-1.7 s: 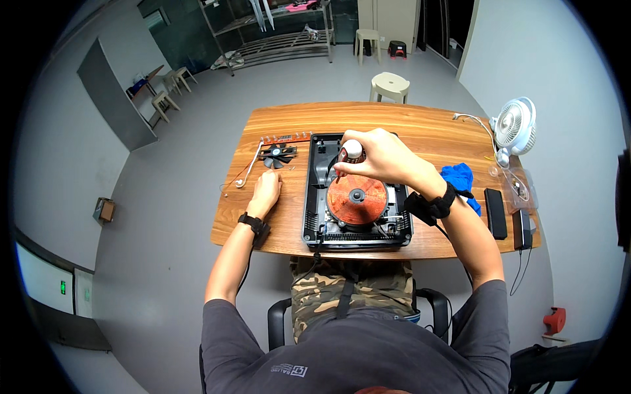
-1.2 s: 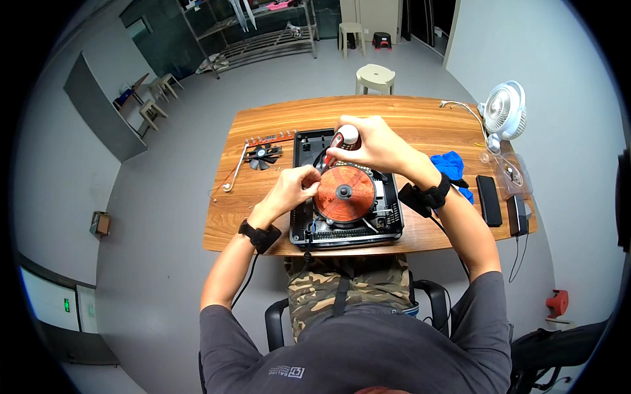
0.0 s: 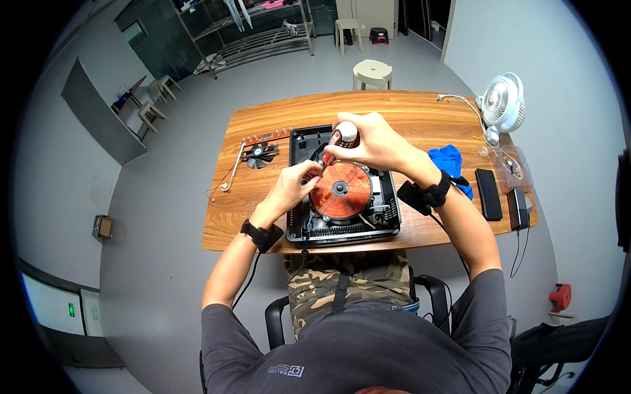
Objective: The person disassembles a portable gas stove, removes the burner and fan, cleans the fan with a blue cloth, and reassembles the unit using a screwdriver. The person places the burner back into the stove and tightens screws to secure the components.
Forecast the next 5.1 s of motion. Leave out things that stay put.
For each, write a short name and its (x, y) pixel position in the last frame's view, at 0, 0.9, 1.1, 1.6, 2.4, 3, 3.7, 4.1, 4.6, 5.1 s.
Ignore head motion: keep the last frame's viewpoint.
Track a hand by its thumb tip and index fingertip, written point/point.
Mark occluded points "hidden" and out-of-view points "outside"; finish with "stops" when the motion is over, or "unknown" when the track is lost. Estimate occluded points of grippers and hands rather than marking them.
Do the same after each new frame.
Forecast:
red and white screwdriver: (334, 145) (378, 131) (382, 132) (376, 136) (368, 136) (370, 131) (370, 140) (371, 144) (370, 138) (363, 139)
left hand: (319, 178)/(319, 170) (348, 207)/(357, 181) (346, 208)/(356, 183) (345, 210)/(356, 185) (345, 210)/(357, 185) (373, 153)/(365, 145) (375, 151)/(370, 140) (375, 154)/(375, 147) (373, 154)/(369, 146) (370, 151)/(365, 143)
right hand: (328, 152)/(340, 137) (370, 137)/(383, 128) (374, 138)/(386, 129) (366, 143)/(377, 132) (357, 144)/(370, 130) (358, 133)/(373, 132) (363, 129)/(378, 120) (364, 132)/(378, 125) (368, 133)/(374, 125) (356, 135)/(366, 123)

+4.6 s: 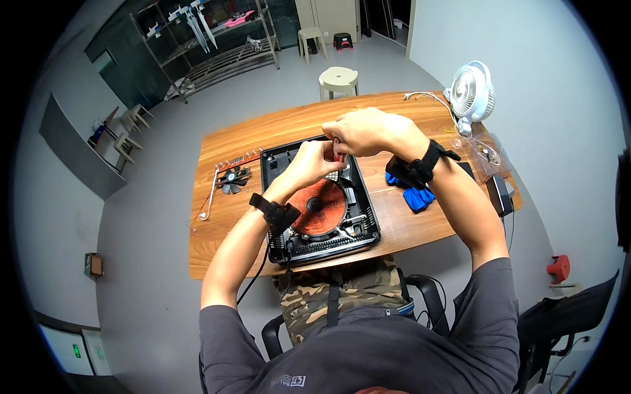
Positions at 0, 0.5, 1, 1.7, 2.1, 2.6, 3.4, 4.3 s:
left hand: (342, 166)/(338, 158) (339, 164)/(333, 156) (338, 164)/(334, 156) (340, 163)/(334, 149) (340, 163)/(332, 146) (342, 164)/(338, 152) (344, 162)/(337, 148) (339, 162)/(334, 144)
right hand: (334, 147)/(340, 137) (322, 150)/(332, 136) (319, 148)/(336, 141) (328, 150)/(334, 136) (326, 151)/(337, 139) (319, 145)/(346, 141) (326, 150)/(344, 140) (326, 152)/(342, 145)

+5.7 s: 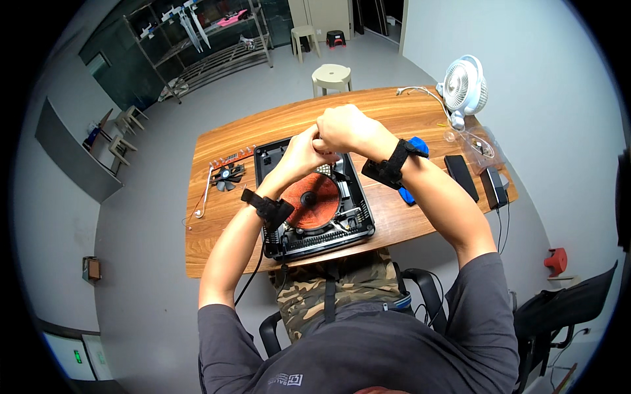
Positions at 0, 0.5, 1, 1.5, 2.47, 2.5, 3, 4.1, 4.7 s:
red and white screwdriver: (329, 152) (327, 148) (335, 140) (360, 175) (369, 182) stops
black cooling fan: (228, 176) (228, 176) (228, 176) (228, 176) (228, 176) (228, 176) (228, 176) (235, 179) (214, 152)
blue cloth: (416, 150) (416, 150) (416, 150) (416, 150) (416, 150) (416, 150) (416, 150) (407, 169) (405, 168)
left hand: (336, 161)/(329, 140) (333, 159)/(331, 141) (334, 152)/(339, 136) (356, 182)/(367, 172) (337, 244)/(343, 217) (334, 245)/(339, 219) (254, 236)/(254, 218) (230, 184)/(229, 171) (211, 159)/(214, 150)
right hand: (319, 145)/(335, 138) (321, 147)/(335, 136) (337, 146)/(355, 138) (360, 180)/(363, 174) (376, 187)/(387, 182) (375, 188)/(386, 182) (376, 189)/(390, 187) (390, 175)/(392, 160) (389, 174)/(391, 158)

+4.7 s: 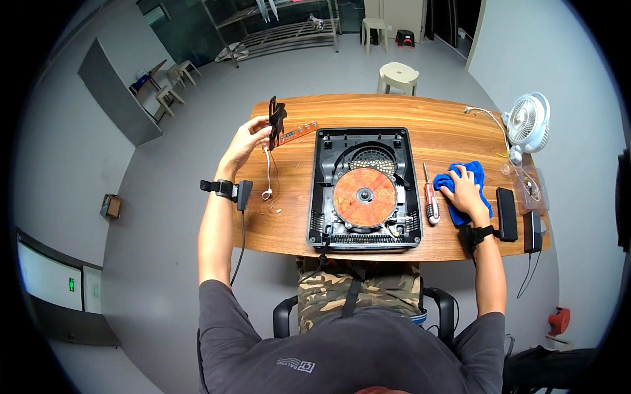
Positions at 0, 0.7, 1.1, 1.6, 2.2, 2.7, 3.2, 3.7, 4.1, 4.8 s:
black cooling fan: (276, 122) (289, 108) (324, 122) (332, 144) (340, 172) (344, 168) (334, 177) (336, 169) (332, 171) (330, 150)
blue cloth: (461, 189) (463, 189) (457, 168) (351, 133) (361, 141) (387, 141) (371, 180) (371, 163) (369, 170) (381, 154)
left hand: (271, 129)/(275, 120) (285, 117)/(287, 101) (320, 135)/(324, 118) (348, 149)/(353, 131) (345, 170)/(353, 163) (336, 181)/(342, 158) (336, 195)/(344, 171) (341, 195)/(347, 177) (333, 182)/(338, 166) (326, 165)/(327, 146)
right hand: (443, 189)/(448, 175) (443, 189)/(448, 173) (457, 155)/(462, 139) (350, 152)/(351, 109) (367, 144)/(366, 106) (389, 118)/(391, 96) (359, 173)/(357, 139) (372, 151)/(381, 125) (363, 163)/(369, 132) (379, 139)/(382, 125)

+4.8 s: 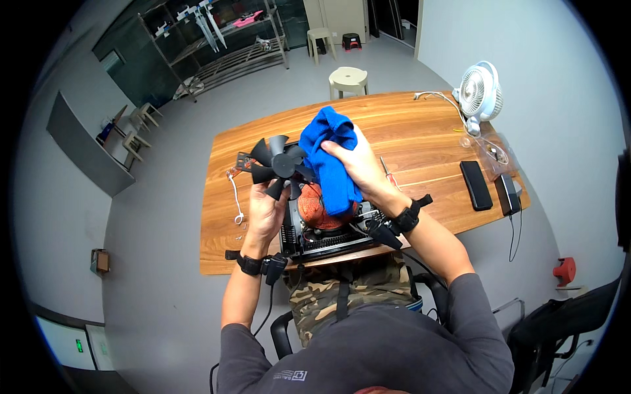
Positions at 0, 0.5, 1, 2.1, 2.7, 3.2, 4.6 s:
black cooling fan: (281, 165) (296, 175) (290, 176) (283, 173) (283, 174) (288, 194) (306, 175)
blue cloth: (329, 158) (324, 166) (331, 160) (317, 174) (330, 170) (313, 183) (331, 142)
left hand: (281, 180)/(278, 162) (288, 200)/(292, 175) (290, 175)/(296, 176) (280, 168)/(289, 173) (282, 172)/(286, 182) (307, 200)/(301, 201) (310, 184)/(298, 184)
right hand: (323, 144)/(325, 130) (313, 168)/(318, 139) (326, 151)/(333, 127) (318, 168)/(306, 133) (322, 170)/(324, 133) (306, 193)/(297, 154) (332, 145)/(338, 108)

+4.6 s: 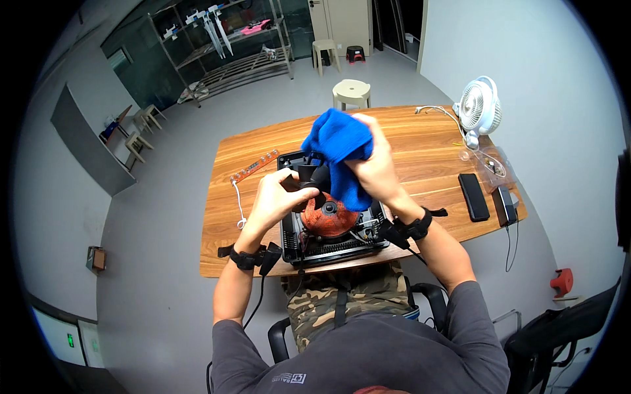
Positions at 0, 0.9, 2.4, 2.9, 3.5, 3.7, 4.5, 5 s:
black cooling fan: (313, 182) (300, 179) (334, 181) (330, 179) (322, 163) (323, 160) (332, 172) (332, 174)
blue cloth: (340, 151) (335, 172) (426, 183) (434, 179) stops
left hand: (316, 191)/(304, 191) (316, 187)/(311, 174) (329, 178)/(327, 175) (320, 182)/(322, 171) (307, 175)/(311, 159) (308, 172)/(309, 160) (316, 183)/(314, 171) (312, 184)/(313, 172)
right hand: (339, 154)/(347, 119) (332, 177)/(331, 145) (415, 190)/(419, 164) (343, 167)/(347, 181) (339, 156)/(331, 148) (342, 161)/(332, 150) (353, 174)/(347, 165) (355, 176)/(348, 167)

